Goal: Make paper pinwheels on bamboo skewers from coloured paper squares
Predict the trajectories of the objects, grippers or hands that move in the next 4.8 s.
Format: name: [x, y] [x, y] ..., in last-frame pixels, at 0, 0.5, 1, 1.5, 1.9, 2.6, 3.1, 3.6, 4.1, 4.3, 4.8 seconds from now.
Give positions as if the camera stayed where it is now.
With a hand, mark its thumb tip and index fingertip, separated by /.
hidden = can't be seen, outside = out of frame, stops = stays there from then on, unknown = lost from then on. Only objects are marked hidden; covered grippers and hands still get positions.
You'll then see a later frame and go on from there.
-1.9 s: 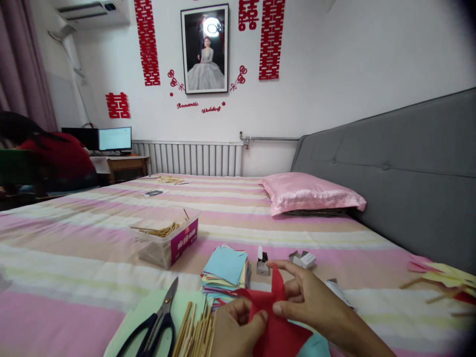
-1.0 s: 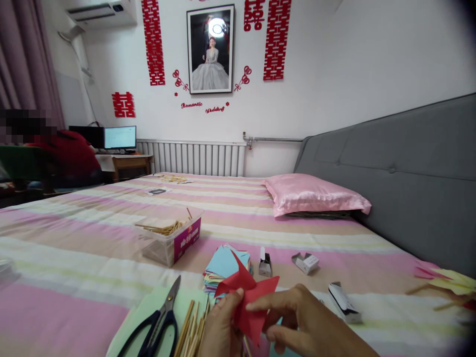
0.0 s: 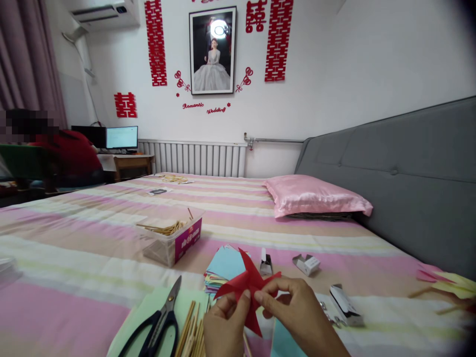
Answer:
left hand: [253, 292]/[250, 298] [256, 291]/[255, 293] [260, 292]/[259, 295] [251, 291]/[249, 293] [256, 292]/[252, 300] stops
right hand: [256, 291]/[258, 305] [257, 288]/[262, 304] [258, 293]/[261, 307] [326, 278]/[320, 275] [319, 297]/[318, 294] [310, 290]/[314, 293] [298, 291]/[294, 295] [297, 290]/[289, 294] [301, 295]/[290, 291] [301, 294]/[290, 290] [298, 297]/[291, 298]

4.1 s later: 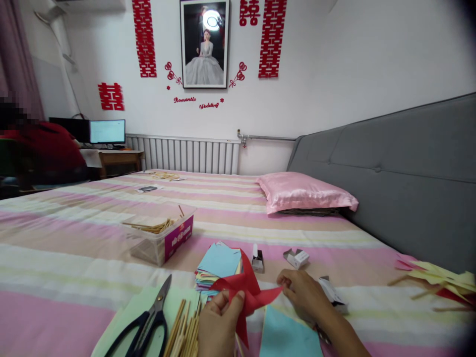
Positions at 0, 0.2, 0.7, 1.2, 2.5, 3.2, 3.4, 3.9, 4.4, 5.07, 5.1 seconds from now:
red paper pinwheel: [245, 291] [245, 290] [246, 291] [245, 290] [250, 292] [250, 287] [251, 287] [256, 291] [258, 291] [289, 277] [289, 277]
left hand: [248, 289]/[245, 294] [249, 290]/[245, 296] [248, 290]/[245, 295] [245, 290]/[242, 301] [257, 294]/[254, 301] [250, 292]/[251, 291] [250, 291]/[252, 292] [254, 295]/[256, 290] [239, 293]/[249, 293] outside outside
right hand: [290, 290]/[279, 286] [290, 288]/[280, 285] [287, 292]/[280, 293] [279, 265]/[277, 269] [256, 294]/[256, 305] [254, 294]/[263, 281] [252, 296]/[247, 271] [249, 295]/[239, 286] [256, 289]/[250, 285] [286, 275]/[282, 270] [287, 275]/[282, 270]

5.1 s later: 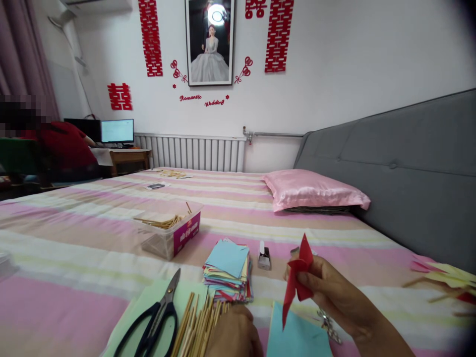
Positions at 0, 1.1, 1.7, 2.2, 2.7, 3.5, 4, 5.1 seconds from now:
red paper pinwheel: [299, 273] [282, 306] [281, 307] [280, 305] [280, 305] [281, 305] [281, 304] [282, 297]
left hand: [250, 354]/outside [258, 292]/[270, 290] [262, 299]/[268, 293] [263, 304]/[268, 298] [264, 303]/[268, 299] [264, 304]/[268, 306] [266, 305]/[270, 299] [268, 304]/[274, 306]
right hand: [296, 271]/[291, 266] [282, 299]/[283, 303] [282, 299]/[282, 300] [282, 301]/[284, 302] [282, 301]/[283, 301] [281, 299]/[284, 301] [281, 299]/[285, 300] [282, 290]/[289, 290]

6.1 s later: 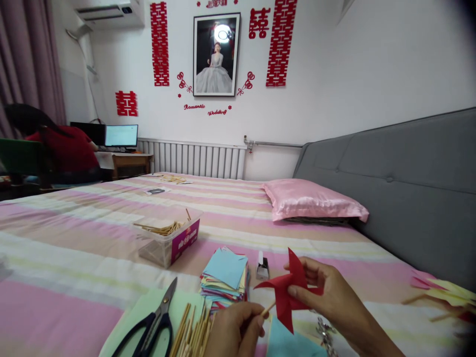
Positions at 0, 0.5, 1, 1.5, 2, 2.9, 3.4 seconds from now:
red paper pinwheel: [290, 286] [266, 264] [263, 261] [265, 261] [268, 263] [264, 258] [265, 259]
bamboo skewer: [268, 308] [254, 292] [253, 289] [254, 290] [256, 295] [256, 290] [256, 290]
left hand: [263, 314]/[270, 320] [257, 300]/[261, 306] [257, 297]/[260, 304] [258, 299]/[262, 305] [259, 300]/[263, 310] stops
right hand: [286, 286]/[285, 273] [294, 271]/[289, 252] [275, 288]/[279, 298] [275, 289]/[276, 294] [295, 262]/[292, 247] [281, 276]/[290, 279] [294, 261]/[295, 246]

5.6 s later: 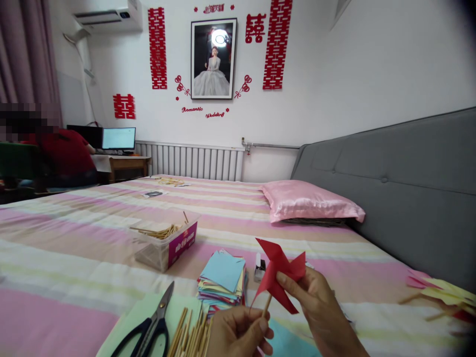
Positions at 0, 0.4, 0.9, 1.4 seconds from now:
red paper pinwheel: [277, 271] [254, 258] stops
right hand: [277, 272]/[276, 274] [279, 268]/[272, 256] [266, 300]/[261, 280] [274, 282]/[268, 274]

